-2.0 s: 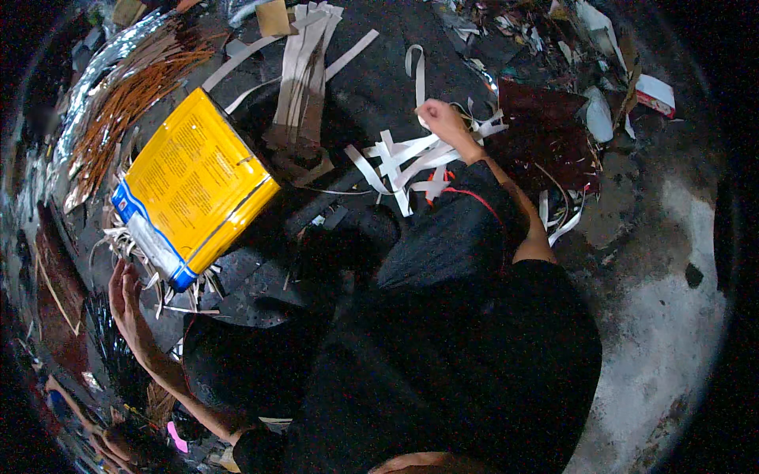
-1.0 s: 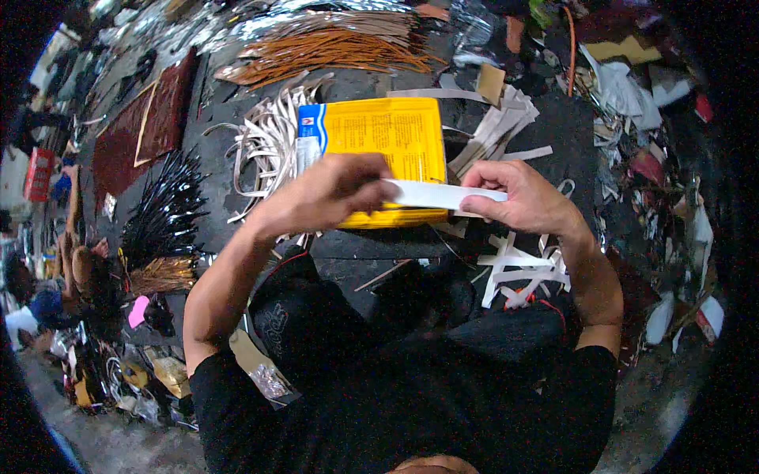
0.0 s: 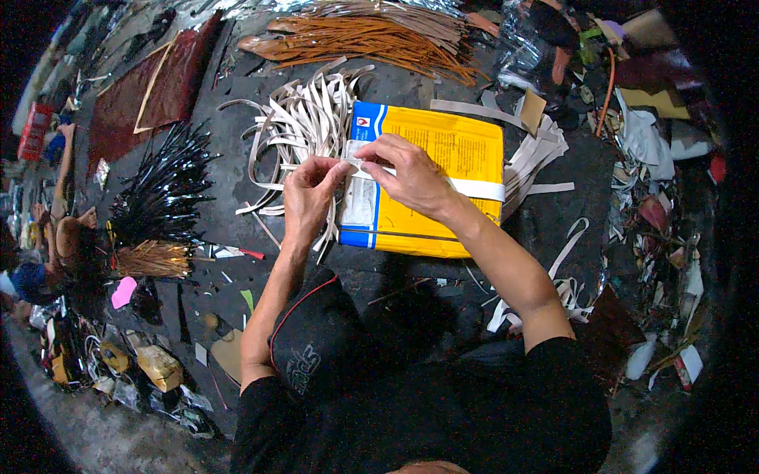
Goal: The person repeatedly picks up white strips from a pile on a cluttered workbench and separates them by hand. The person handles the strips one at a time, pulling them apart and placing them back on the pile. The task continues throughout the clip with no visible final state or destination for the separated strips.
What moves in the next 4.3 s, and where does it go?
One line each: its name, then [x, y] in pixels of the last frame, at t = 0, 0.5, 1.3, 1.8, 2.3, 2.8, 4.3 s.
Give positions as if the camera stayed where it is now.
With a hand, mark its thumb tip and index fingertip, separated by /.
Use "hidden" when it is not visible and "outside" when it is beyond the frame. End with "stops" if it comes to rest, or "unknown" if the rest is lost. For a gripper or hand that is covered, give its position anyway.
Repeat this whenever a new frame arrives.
white strip: [458, 187] [446, 187] [446, 189] [430, 190] [404, 181] [378, 178] [334, 172]
left hand: [344, 166]/[342, 165] [343, 159]/[344, 167] [335, 166]/[339, 171] [313, 170]/[316, 174] [334, 165]/[341, 173] [314, 168]/[318, 174] [320, 168]/[323, 179]
right hand: [368, 165]/[365, 157] [364, 180]/[359, 168] [363, 180]/[362, 169] [365, 177]/[361, 167] [362, 178]/[360, 167] stops

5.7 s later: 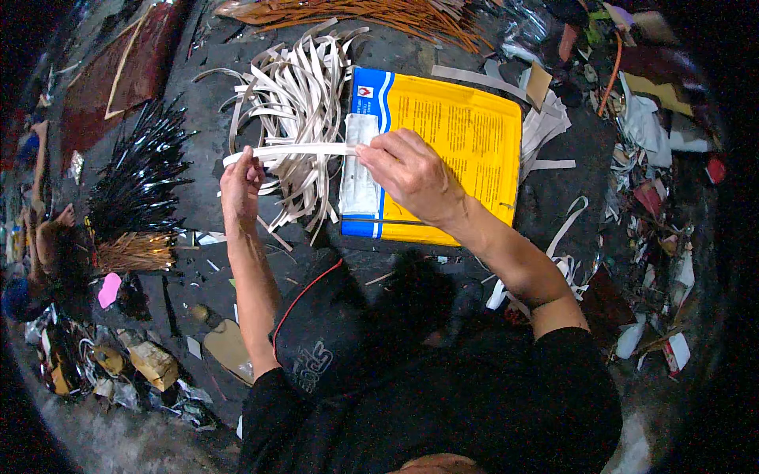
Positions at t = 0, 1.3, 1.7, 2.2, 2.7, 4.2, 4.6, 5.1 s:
white strip: [566, 225] [595, 243] [581, 240] [486, 180] [502, 183] [465, 177] [460, 172] [407, 164]
left hand: [246, 149]/[253, 152] [471, 219]/[481, 164] [512, 226]/[523, 194] [342, 163]/[342, 172] [340, 153]/[339, 154] [337, 149]/[342, 155] [324, 144]/[329, 149] [285, 146]/[301, 146]
right hand: [373, 164]/[366, 154] [600, 233]/[595, 230] [578, 253]/[593, 222] [573, 200]/[572, 200] [402, 163]/[398, 143] [365, 166]/[367, 155] [370, 159]/[366, 146] [366, 154]/[365, 146]

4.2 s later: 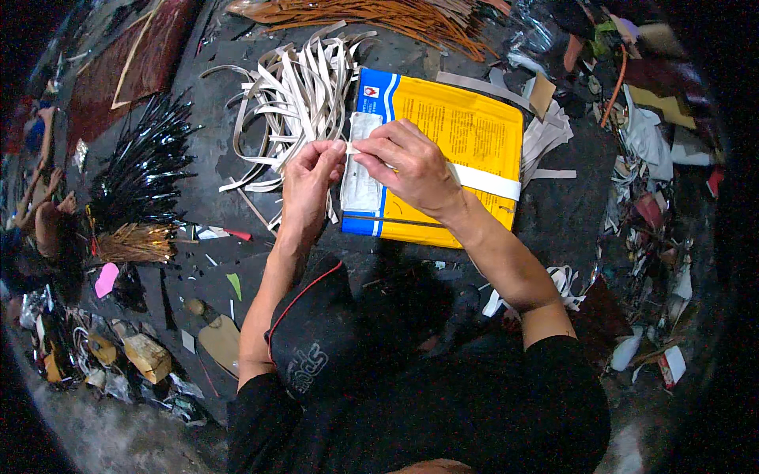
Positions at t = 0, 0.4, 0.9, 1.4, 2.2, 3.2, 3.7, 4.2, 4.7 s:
white strip: [463, 175] [459, 171] [406, 161] [404, 163] [380, 159] [336, 151] [318, 153] [303, 153] [235, 146]
left hand: [338, 146]/[342, 151] [325, 140]/[330, 145] [287, 141]/[303, 142] [327, 141]/[332, 147] [329, 144]/[336, 151] [312, 148]/[318, 154] [294, 153]/[300, 161] [278, 154]/[284, 161] [207, 102]/[218, 85]
right hand: [365, 162]/[367, 152] [369, 156]/[366, 143] [366, 150]/[366, 142] [365, 157]/[364, 145] [364, 163]/[362, 148] [367, 164]/[364, 153] [371, 164]/[377, 155] [372, 162]/[370, 154] [475, 155]/[472, 129]

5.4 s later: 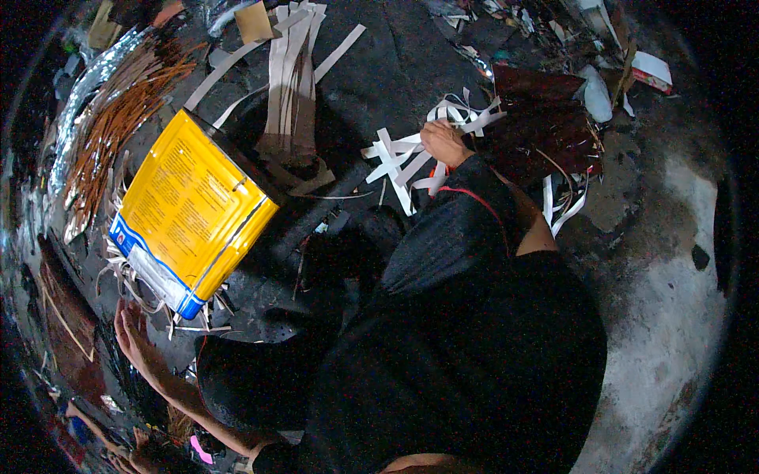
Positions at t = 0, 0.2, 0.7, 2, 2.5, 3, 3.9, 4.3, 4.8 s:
white strip: [420, 140] [390, 131] [190, 219] [197, 203] [198, 210] [195, 215] [202, 210] [202, 215] [182, 239]
left hand: [126, 319]/[121, 302] [120, 306]/[114, 284] [180, 263]/[176, 251] [146, 276]/[149, 272] [147, 273]/[154, 270] [147, 271]/[154, 271] [152, 272]/[160, 270] [159, 279]/[165, 276] [153, 275]/[161, 272]
right hand: [424, 141]/[426, 138] [415, 118]/[417, 111] [235, 210]/[192, 170] [149, 269]/[144, 261] [152, 259]/[144, 260] [160, 275]/[149, 269] [163, 267]/[152, 263] stops

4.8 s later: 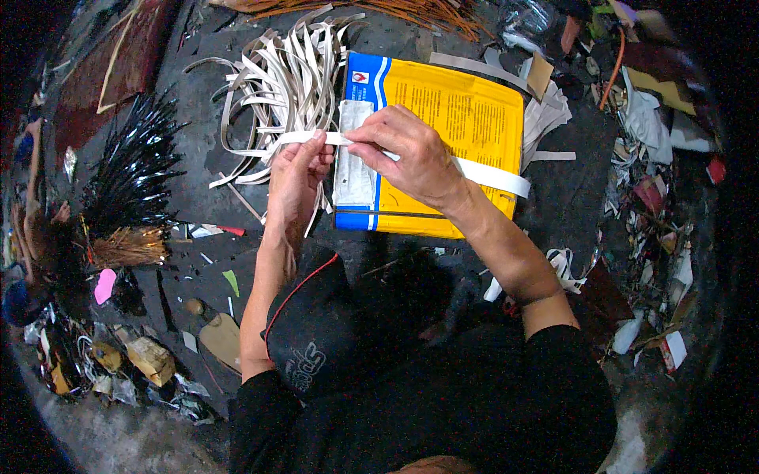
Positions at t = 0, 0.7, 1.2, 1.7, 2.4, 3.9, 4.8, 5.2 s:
white strip: [409, 159] [339, 141] [329, 142] [312, 142] [289, 141] hidden hidden hidden
white strip: hidden hidden hidden hidden hidden [526, 255] [518, 191] [442, 161]
left hand: [319, 136]/[327, 144] [256, 138]/[273, 139] [308, 138]/[313, 147] [287, 139]/[292, 145] [315, 136]/[324, 146] [237, 147]/[238, 127] [426, 160]/[412, 161] [327, 137]/[333, 144]
right hand: [359, 150]/[355, 137] [357, 152]/[353, 140] [360, 156]/[359, 143] [369, 152]/[367, 144] [358, 155]/[359, 143] [531, 259]/[532, 255] [557, 218]/[550, 207] [536, 165]/[538, 154]

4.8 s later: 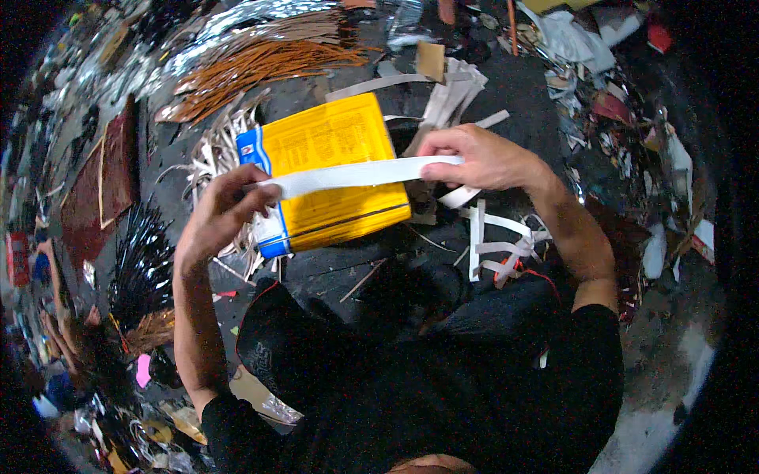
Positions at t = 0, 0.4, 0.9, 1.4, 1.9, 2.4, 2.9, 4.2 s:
white strip: [368, 173] [328, 181] [346, 174] [337, 179] [340, 179] [340, 180] [295, 190] [250, 206]
left hand: [275, 189]/[275, 194] [241, 201]/[251, 203] [250, 199]/[252, 201] [247, 194]/[254, 200] [249, 201]/[255, 204] [244, 203]/[250, 205] [210, 222]/[236, 209] [247, 207]/[253, 212]
right hand: [429, 174]/[426, 169] [407, 142]/[410, 131] [265, 192]/[257, 186] [265, 208]/[258, 196] [265, 204]/[259, 196] [270, 203]/[260, 194] [271, 201]/[262, 192] [266, 204]/[260, 197]

